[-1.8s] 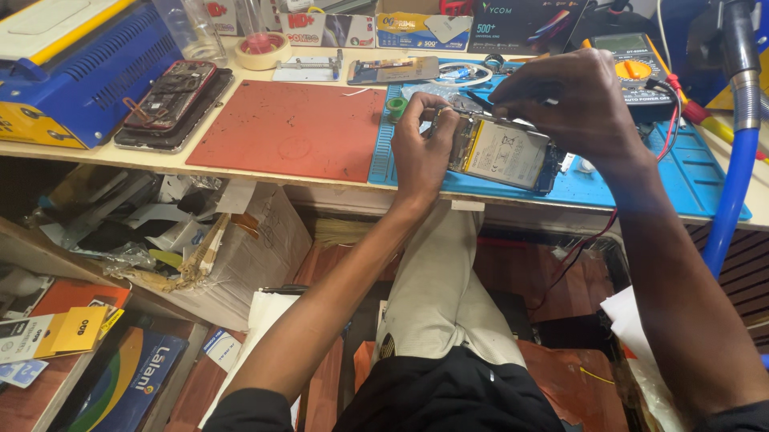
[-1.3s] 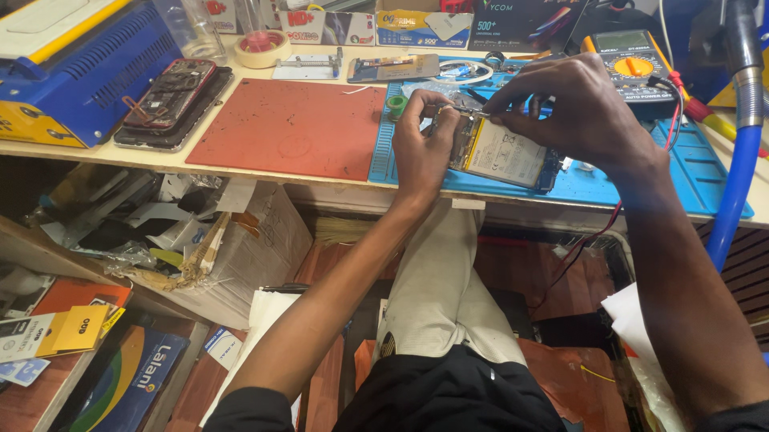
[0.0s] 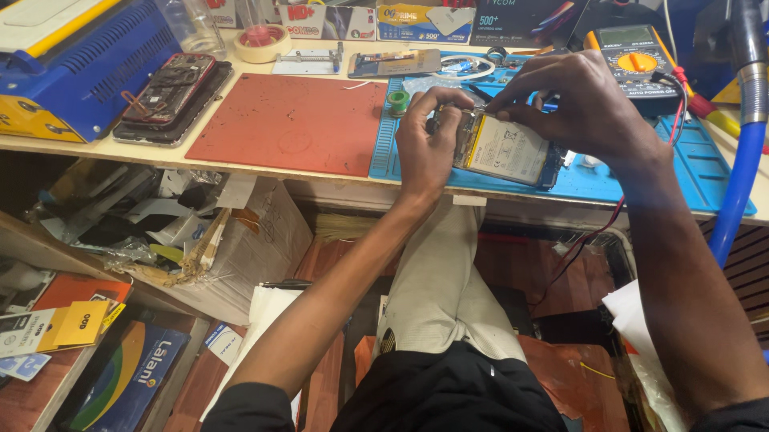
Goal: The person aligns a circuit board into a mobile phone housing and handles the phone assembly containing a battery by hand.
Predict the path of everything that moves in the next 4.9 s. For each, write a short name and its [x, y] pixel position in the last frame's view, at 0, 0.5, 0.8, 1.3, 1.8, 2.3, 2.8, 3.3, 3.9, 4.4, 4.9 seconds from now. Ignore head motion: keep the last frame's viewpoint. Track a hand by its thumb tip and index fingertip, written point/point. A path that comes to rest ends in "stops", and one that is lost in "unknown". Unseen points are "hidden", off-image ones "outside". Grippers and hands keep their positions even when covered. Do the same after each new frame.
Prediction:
open phone housing with battery: [501, 146] [503, 145] [501, 145] [500, 145] [494, 137] [449, 95] [411, 100] [412, 98] [418, 105] [411, 104] [411, 99]
white glue tube: hidden hidden hidden hidden hidden [550, 133] [550, 133] [611, 89] [580, 112] [601, 124] [601, 124]
left hand: [455, 107]/[467, 103] [454, 108]/[472, 105] [455, 108]/[471, 104] [453, 106]/[470, 106] [449, 100]/[431, 81] [459, 96]/[434, 72] [414, 96]/[405, 71] [413, 89]/[406, 64] [418, 78]/[420, 67] [374, 64]/[419, 68] [396, 68]/[409, 64]
right hand: [499, 120]/[495, 100] [503, 116]/[502, 93] [509, 119]/[506, 104] [541, 128]/[521, 115] [547, 126]/[534, 110] [518, 107]/[505, 97] [542, 103]/[544, 73] [589, 96]/[618, 49] [554, 104]/[572, 72] [478, 152]/[483, 135] [508, 126]/[514, 108]

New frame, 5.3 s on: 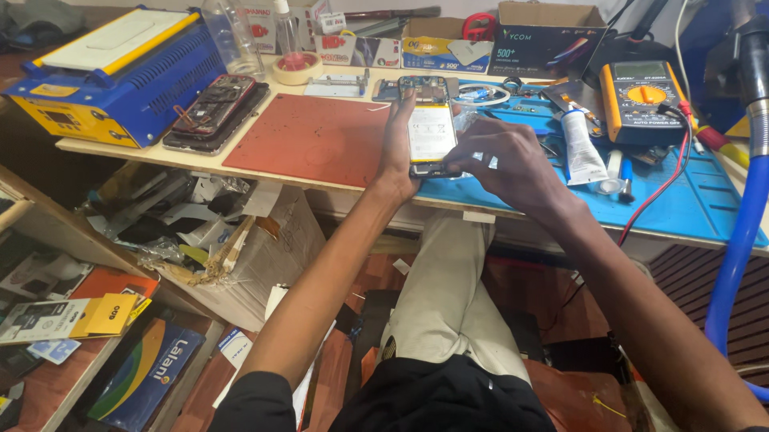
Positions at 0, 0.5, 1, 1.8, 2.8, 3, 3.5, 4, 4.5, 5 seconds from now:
open phone housing with battery: [429, 126] [432, 126] [431, 127] [433, 113] [463, 127] [467, 125] [455, 118] [464, 123] [465, 120] [446, 110]
small circuit board: hidden hidden hidden hidden [550, 150] [550, 147] [499, 137] [491, 128] [493, 133] [458, 151]
small black speaker module: [435, 169] [503, 139] [502, 177] stops
left hand: [410, 90]/[431, 91] [411, 89]/[433, 89] [419, 92]/[443, 94] [435, 124]/[420, 80] [480, 123]/[483, 138] [489, 132]/[489, 141] [475, 117]/[480, 121] [483, 129]/[487, 130] [456, 139]/[443, 84] [446, 147]/[417, 86]
right hand: [459, 165]/[449, 159] [503, 129]/[501, 126] [543, 139]/[533, 124] [524, 165]/[526, 154] [552, 151]/[560, 137] [555, 147]/[562, 133] [505, 143]/[513, 135] [496, 128]/[499, 113] [497, 133]/[499, 119] [481, 146]/[480, 136]

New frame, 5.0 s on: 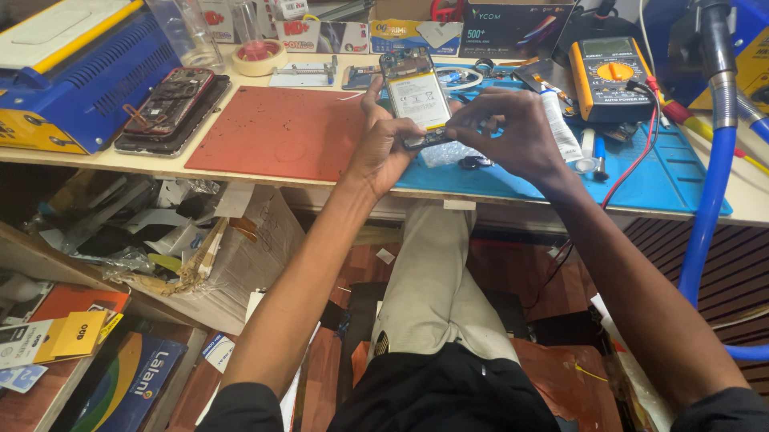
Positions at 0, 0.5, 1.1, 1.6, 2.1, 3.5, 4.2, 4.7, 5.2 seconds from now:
open phone housing with battery: [416, 97] [421, 92] [423, 91] [423, 93] [416, 91] [424, 94] [426, 95] [427, 96] [431, 99]
left hand: [418, 135]/[385, 73] [413, 142]/[420, 71] [421, 142]/[411, 66] [428, 139]/[410, 67] [430, 139]/[407, 69] [424, 142]/[409, 66] [426, 143]/[409, 68] stops
right hand: [453, 133]/[451, 122] [454, 136]/[453, 122] [455, 140]/[452, 128] [456, 143]/[450, 135] [451, 147]/[446, 132] [453, 149]/[450, 141] [453, 153]/[446, 142] stops

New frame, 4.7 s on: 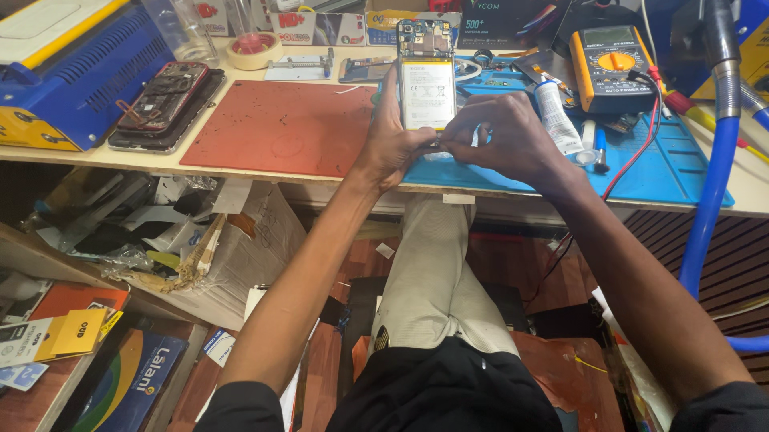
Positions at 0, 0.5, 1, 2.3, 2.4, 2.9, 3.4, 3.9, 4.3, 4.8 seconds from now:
open phone housing with battery: [427, 85] [431, 89] [432, 89] [435, 91] [434, 92] [437, 93] stops
left hand: [435, 135]/[408, 58] [430, 131]/[411, 58] [430, 129]/[411, 59] [435, 133]/[420, 63] [434, 133]/[417, 65] [430, 132]/[419, 63] [429, 127]/[421, 68] [430, 126]/[426, 67] stops

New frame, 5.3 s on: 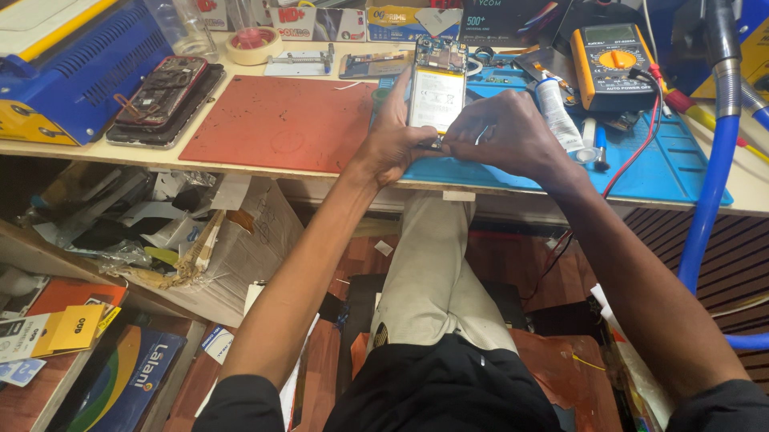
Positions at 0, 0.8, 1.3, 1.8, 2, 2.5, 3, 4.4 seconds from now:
left hand: [437, 134]/[420, 64] [440, 130]/[423, 58] [438, 128]/[425, 59] [437, 130]/[433, 61] [439, 131]/[432, 61] [441, 132]/[433, 64] [443, 133]/[441, 74] [435, 131]/[449, 82]

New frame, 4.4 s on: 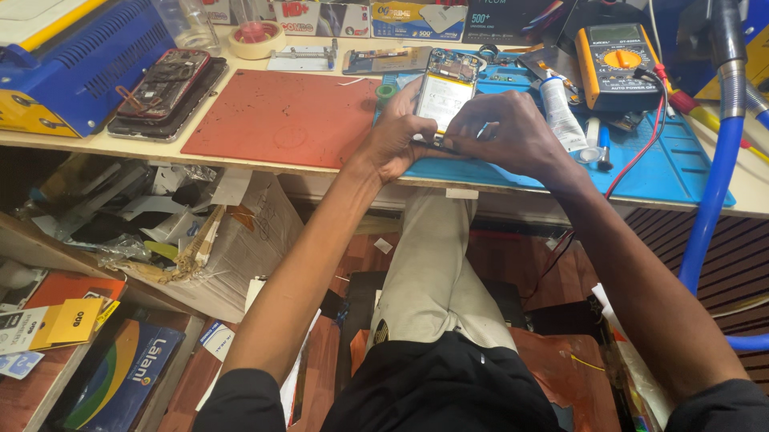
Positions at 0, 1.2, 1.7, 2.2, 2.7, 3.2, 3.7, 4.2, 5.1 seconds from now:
left hand: [437, 129]/[452, 79] [446, 132]/[438, 70] [437, 129]/[452, 75] [437, 129]/[449, 75] [435, 129]/[448, 75] [436, 131]/[450, 75] [445, 131]/[436, 70] [449, 130]/[453, 75] [449, 135]/[444, 66]
right hand: [454, 142]/[454, 131] [452, 144]/[453, 130] [454, 146]/[449, 137] [453, 145]/[450, 136] [452, 145]/[451, 135] [451, 146]/[451, 135] [453, 145]/[452, 131] [469, 129]/[464, 119] [472, 139]/[469, 128]

